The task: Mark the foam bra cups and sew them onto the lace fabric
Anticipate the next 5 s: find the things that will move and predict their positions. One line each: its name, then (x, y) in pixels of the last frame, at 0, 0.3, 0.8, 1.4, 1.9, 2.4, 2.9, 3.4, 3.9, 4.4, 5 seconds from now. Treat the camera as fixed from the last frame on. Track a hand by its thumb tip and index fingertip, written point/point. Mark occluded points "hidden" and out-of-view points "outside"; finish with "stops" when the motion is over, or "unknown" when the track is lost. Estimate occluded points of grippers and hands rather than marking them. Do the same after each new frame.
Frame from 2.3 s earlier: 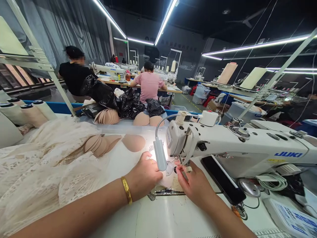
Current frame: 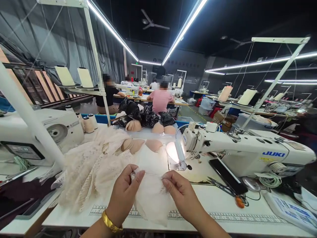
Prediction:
sheer white mesh fabric piece: (153, 195) (158, 183) (161, 177) (161, 177) (168, 183) (168, 196) (169, 171) (173, 172) (178, 173) (179, 172) (180, 172)
beige foam bra cup: (154, 145) (154, 145) (156, 144) (157, 142) (160, 174) (168, 184) (169, 171) (173, 172) (177, 172) stops
left hand: (143, 170)/(140, 177) (153, 164)/(149, 173) (158, 144)/(156, 142) (159, 139)/(158, 138) (158, 175)/(157, 168) (166, 193)/(165, 188) (166, 177)/(166, 182) (166, 165)/(170, 171) (172, 172)/(172, 177) (174, 172)/(176, 177) (178, 172)/(179, 175)
right hand: (163, 178)/(163, 187) (172, 178)/(168, 180) (169, 167)/(170, 175) (170, 166)/(170, 173) (173, 171)/(171, 169) (179, 181)/(174, 175) (176, 174)/(173, 182) (179, 175)/(176, 182) (184, 173)/(184, 180) (184, 175)/(183, 180) (185, 174)/(186, 181)

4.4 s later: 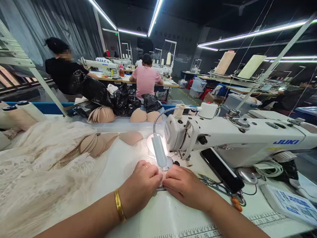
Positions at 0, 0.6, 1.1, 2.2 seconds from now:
sheer white mesh fabric piece: (161, 177) (163, 177) (162, 176) (151, 145)
beige foam bra cup: (160, 173) (161, 174) (156, 164) (149, 140)
left hand: (154, 179)/(157, 186) (159, 180)/(161, 183) (159, 173)/(162, 173) (158, 161)/(157, 164)
right hand: (167, 182)/(166, 188) (169, 180)/(170, 187) (170, 176)/(165, 176) (171, 173)/(166, 174)

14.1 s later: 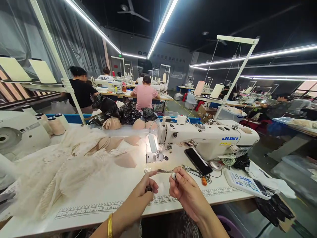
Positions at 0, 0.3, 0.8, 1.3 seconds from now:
bobbin of white thread: (173, 176) (154, 190) (150, 188) (149, 184)
left hand: (156, 192)/(158, 172) (153, 188)/(156, 169) (154, 187)/(154, 168) (152, 184)/(152, 182)
right hand: (176, 172)/(173, 176) (157, 184)/(156, 190) (151, 184)/(150, 189) (161, 181)/(160, 187)

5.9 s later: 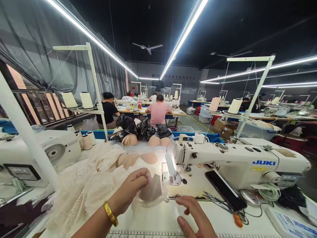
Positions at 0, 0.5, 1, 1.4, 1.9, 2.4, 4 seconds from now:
sheer white mesh fabric piece: (151, 193) (161, 223) (167, 223) (173, 233) outside outside outside
beige foam bra cup: (151, 188) (164, 213) (166, 214) (172, 223) (174, 230) (168, 234) outside
left hand: (148, 181)/(147, 184) (168, 211)/(165, 209) (162, 227)/(174, 234) (172, 234)/outside outside (173, 231)/(167, 230) outside
right hand: (181, 214)/(176, 202) (171, 217)/(170, 198) (193, 227)/(186, 222) outside (185, 233)/outside outside/(176, 215) (180, 232)/outside

